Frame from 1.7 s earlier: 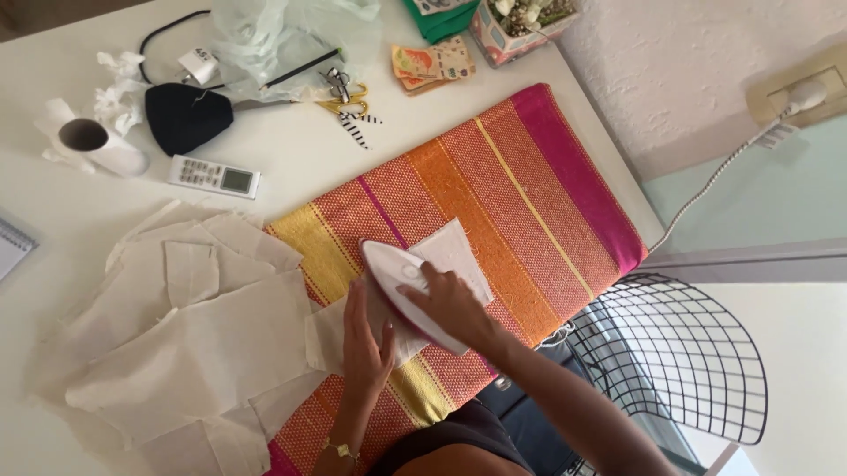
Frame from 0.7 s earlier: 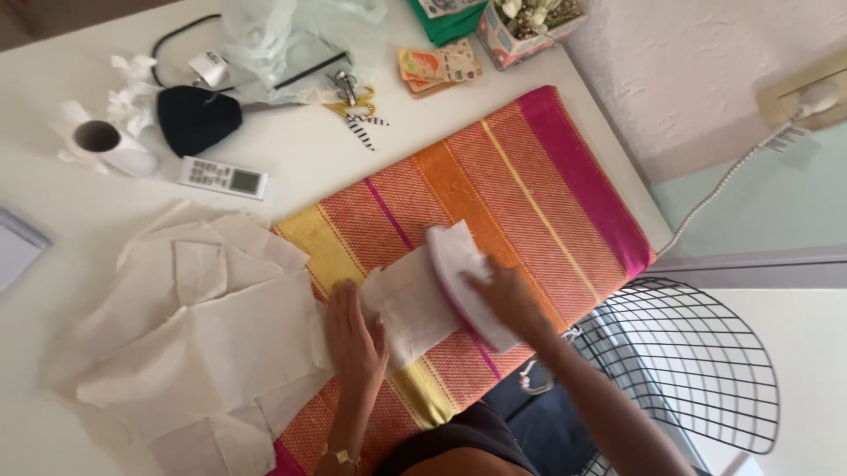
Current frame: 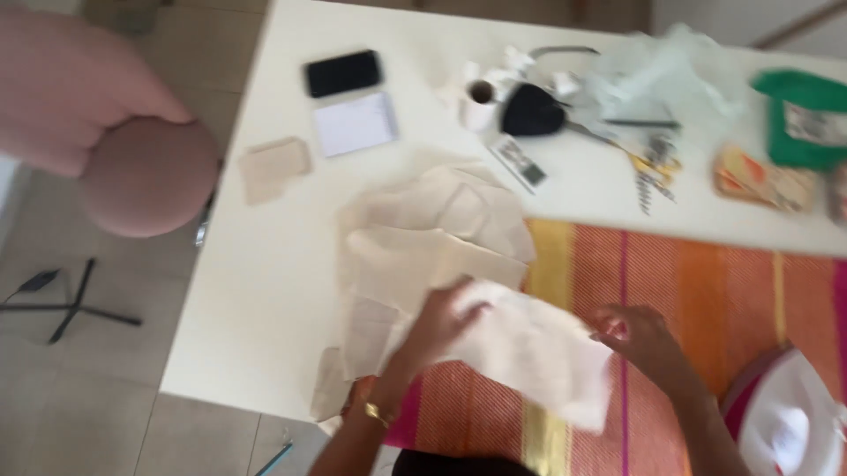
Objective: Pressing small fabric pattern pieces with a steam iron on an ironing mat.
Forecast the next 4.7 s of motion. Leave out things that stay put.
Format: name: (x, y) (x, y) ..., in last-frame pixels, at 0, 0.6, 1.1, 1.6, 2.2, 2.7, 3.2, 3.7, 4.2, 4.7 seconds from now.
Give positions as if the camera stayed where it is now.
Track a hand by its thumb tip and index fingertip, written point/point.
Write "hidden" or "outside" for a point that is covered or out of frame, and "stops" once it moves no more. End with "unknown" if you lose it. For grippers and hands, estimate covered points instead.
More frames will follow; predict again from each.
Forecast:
white and magenta steam iron: (787, 420) (787, 420) (787, 420) (787, 420) (787, 420) (787, 420) (787, 420) (774, 437) (651, 455) (669, 412)
large cream fabric piece with stitched pocket: (532, 352) (377, 273) stops
small cream fabric pocket piece: (274, 168) (274, 168) (484, 269) (631, 335) (616, 340) (666, 361) (663, 377) (663, 387) (701, 371) (696, 384)
left hand: (487, 305)/(482, 292) (263, 193)/(268, 175) (448, 242)/(456, 228) (576, 345)/(596, 330) (569, 360)/(577, 351) (614, 397)/(633, 376) (617, 382)/(641, 362) (608, 386)/(645, 370) (622, 370)/(636, 335) (581, 362)/(618, 340)
right hand: (594, 338)/(597, 312) (515, 331)/(514, 320) (530, 295)/(549, 262) (644, 361)/(649, 343) (618, 343)/(622, 333) (619, 387)/(621, 366) (643, 388)/(664, 374) (748, 418)/(774, 423) (622, 454)/(631, 455) (641, 404)/(650, 405)

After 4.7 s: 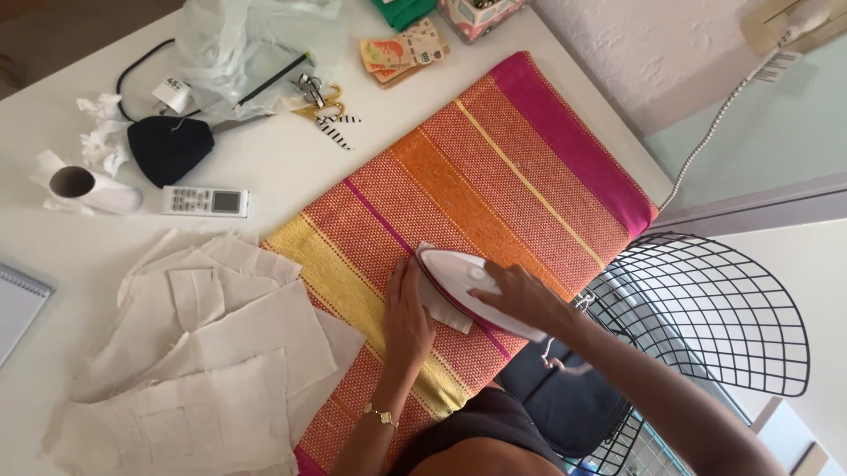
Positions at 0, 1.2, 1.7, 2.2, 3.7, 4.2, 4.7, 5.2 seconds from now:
white and magenta steam iron: (479, 291) (458, 272) (458, 272) (434, 305) (512, 242) (512, 242) (509, 267) (470, 282)
small cream fabric pocket piece: (443, 291) (443, 291) (443, 291) (443, 291) (441, 295) (422, 305) stops
left hand: (413, 305)/(416, 267) (400, 328)/(412, 312) (401, 328)/(412, 312) (357, 328)/(353, 309) (420, 304)/(418, 292) (401, 279)/(386, 255) (427, 341)/(427, 316) (421, 316)/(401, 289)
right hand: (471, 292)/(481, 281) (447, 271)/(456, 254) (446, 271)/(457, 254) (428, 317)/(434, 294) (424, 303)/(413, 266) (478, 273)/(486, 254) (502, 259)/(523, 259) (464, 293)/(483, 279)

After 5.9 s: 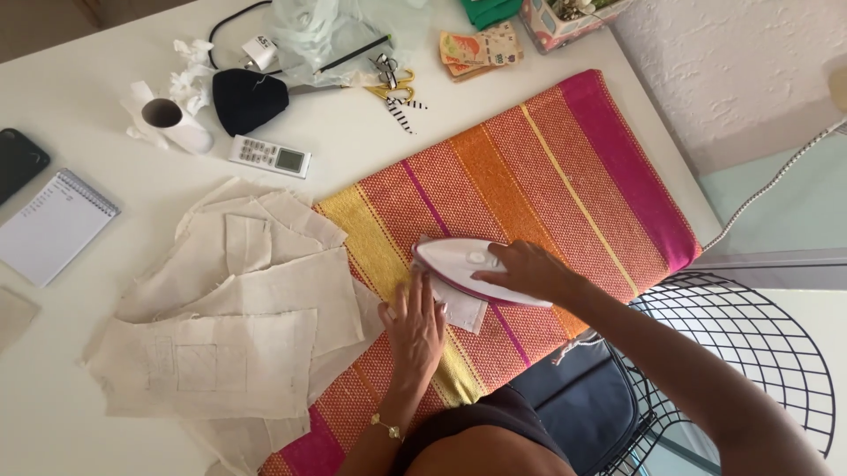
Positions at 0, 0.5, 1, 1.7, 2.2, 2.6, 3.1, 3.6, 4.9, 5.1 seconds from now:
white and magenta steam iron: (478, 270) (451, 273) (442, 277) (450, 285) (460, 281) (493, 278) (526, 284) (561, 259) stops
small cream fabric pocket piece: (451, 287) (451, 287) (451, 287) (451, 287) (451, 287) (451, 287) (451, 287) (449, 288) (338, 292) (338, 292)
small folded cream fabric piece: (16, 319) (16, 319) (16, 319) (16, 319) (16, 319) (16, 319) outside outside (428, 287) (467, 285)
left hand: (441, 306)/(425, 276) (360, 340)/(348, 319) outside outside/(36, 475) outside (55, 387)/(3, 369) outside outside (424, 324)/(422, 294) (433, 317)/(424, 295)
right hand: (470, 274)/(490, 254) (443, 280)/(460, 263) (432, 279)/(448, 276) (441, 289)/(456, 276) (446, 273)/(474, 283) (487, 256)/(505, 276) (527, 265)/(533, 278) (455, 275)/(475, 238) (442, 281)/(450, 237) (491, 273)/(487, 252)

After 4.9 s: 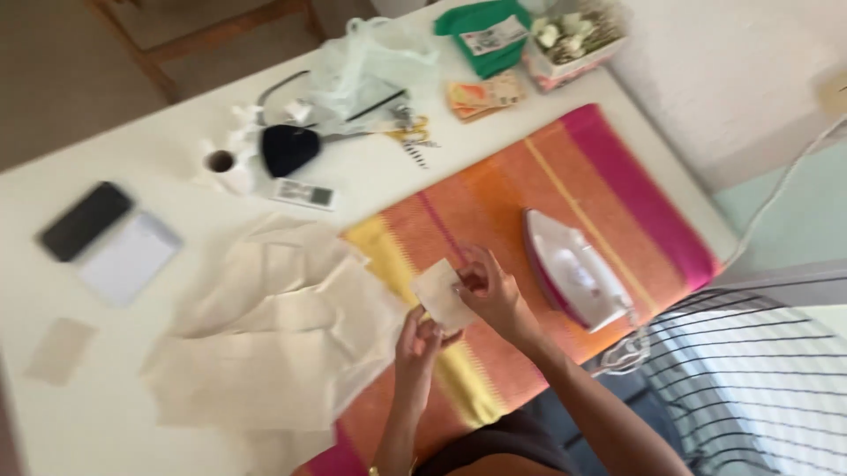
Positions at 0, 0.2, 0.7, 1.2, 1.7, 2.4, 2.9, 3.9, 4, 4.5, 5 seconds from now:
white and magenta steam iron: (576, 271) (576, 271) (576, 271) (576, 271) (576, 271) (576, 271) (576, 271) (576, 271) (576, 271) (570, 269) (540, 345)
small folded cream fabric piece: (445, 296) (482, 295) (478, 285) (480, 281) (488, 293) (476, 290) (472, 296) (474, 299) stops
left hand: (440, 327)/(439, 303) (450, 324)/(441, 305) (481, 312)/(488, 281) (486, 294)/(490, 263) (481, 281)/(477, 269) (470, 322)/(485, 283) (460, 317)/(486, 285) (467, 325)/(482, 314) (476, 325)/(488, 309) (479, 323)/(489, 291) (487, 332)/(474, 290)
right hand: (457, 291)/(463, 250) (504, 284)/(499, 263) (489, 330)/(490, 304) (494, 336)/(494, 297) (521, 335)/(511, 324) (486, 320)/(481, 288) (504, 306)/(496, 300) (507, 315)/(484, 316) (509, 316)/(492, 311) (559, 267)/(574, 258) (526, 345)/(537, 333)

